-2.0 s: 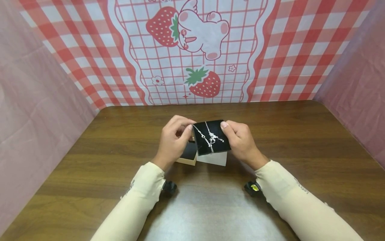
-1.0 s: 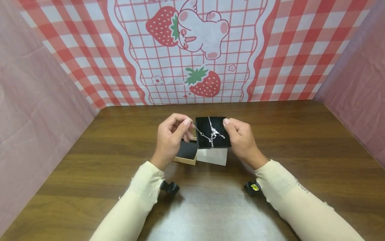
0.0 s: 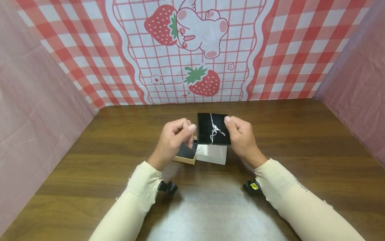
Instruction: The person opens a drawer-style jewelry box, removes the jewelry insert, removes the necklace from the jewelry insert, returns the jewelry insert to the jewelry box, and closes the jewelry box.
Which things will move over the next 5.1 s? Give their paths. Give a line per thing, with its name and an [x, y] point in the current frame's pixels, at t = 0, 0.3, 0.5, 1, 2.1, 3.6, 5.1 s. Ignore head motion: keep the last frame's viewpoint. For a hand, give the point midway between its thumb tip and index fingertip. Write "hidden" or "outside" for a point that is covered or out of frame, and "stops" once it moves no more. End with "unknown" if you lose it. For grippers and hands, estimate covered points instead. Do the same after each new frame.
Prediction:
silver necklace: [215, 129] [215, 129] [215, 128] [215, 127] [210, 128] [206, 134] [190, 127]
black velvet jewelry insert: [214, 129] [215, 127] [215, 127] [215, 126] [212, 128] [210, 134] [207, 137]
left hand: [194, 133] [195, 129] [196, 129] [203, 148] [196, 128] [208, 136] [195, 128]
right hand: [231, 126] [231, 125] [232, 125] [233, 124] [230, 125] [225, 129] [223, 132]

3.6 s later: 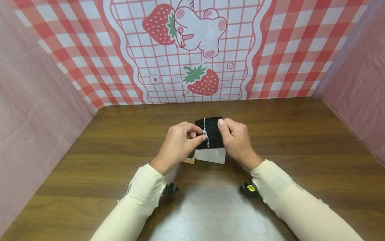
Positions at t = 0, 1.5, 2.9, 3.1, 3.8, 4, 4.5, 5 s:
silver necklace: [205, 133] [189, 126] [181, 119] [179, 119] [170, 117] [167, 116] [160, 117] [155, 118]
black velvet jewelry insert: [209, 133] [206, 137] [203, 144] [202, 145] stops
left hand: [207, 136] [194, 128] [190, 122] [186, 121] [176, 116] [173, 114] [165, 114] [161, 115]
right hand: [224, 128] [222, 131] [216, 136] [215, 138] [215, 138] stops

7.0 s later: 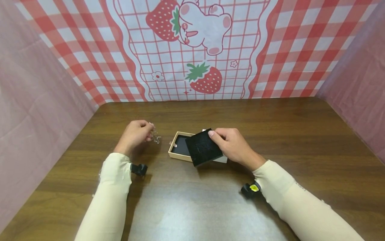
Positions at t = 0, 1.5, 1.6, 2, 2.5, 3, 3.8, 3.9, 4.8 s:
black velvet jewelry insert: [204, 147] [204, 148] [204, 148] [203, 147] [203, 148] [203, 147] [202, 137] [202, 136] [195, 139]
left hand: [158, 128] [158, 129] [157, 129] [161, 128] [160, 130] [165, 127] [186, 129] [186, 128] [180, 134]

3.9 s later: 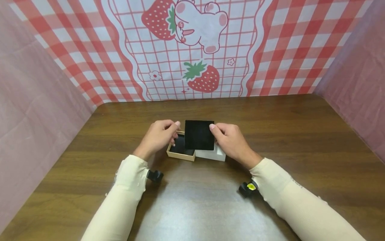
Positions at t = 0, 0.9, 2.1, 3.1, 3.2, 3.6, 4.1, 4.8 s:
black velvet jewelry insert: [200, 135] [192, 138] [192, 142] [190, 144] stops
tan jewelry box drawer: [181, 148] [180, 148] [190, 149] stops
left hand: [183, 127] [178, 134] [184, 137] stops
right hand: [217, 133] [211, 134] [208, 135] [206, 139] stops

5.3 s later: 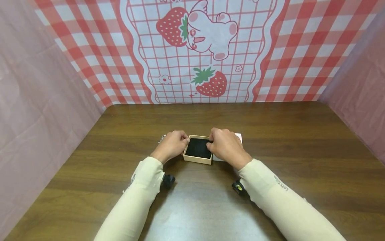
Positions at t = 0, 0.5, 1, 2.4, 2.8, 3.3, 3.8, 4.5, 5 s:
white jewelry box sleeve: [219, 157] [219, 157] [219, 157] [225, 150] stops
right hand: [213, 142] [211, 140] [212, 140] [222, 132] [233, 132] [237, 135] stops

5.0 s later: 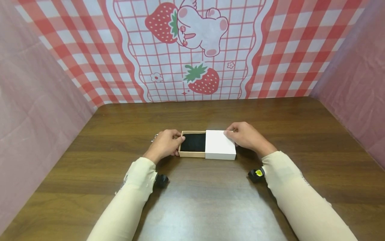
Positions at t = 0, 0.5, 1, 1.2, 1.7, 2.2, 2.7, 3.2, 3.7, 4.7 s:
tan jewelry box drawer: [192, 145] [193, 145] [193, 145] [193, 145] [194, 145] [194, 145] [195, 145] [197, 145] [198, 145] [201, 146]
left hand: [188, 138] [188, 138] [189, 138] [189, 138] [190, 139] [190, 138] [192, 138] [194, 140] [198, 142] [201, 143]

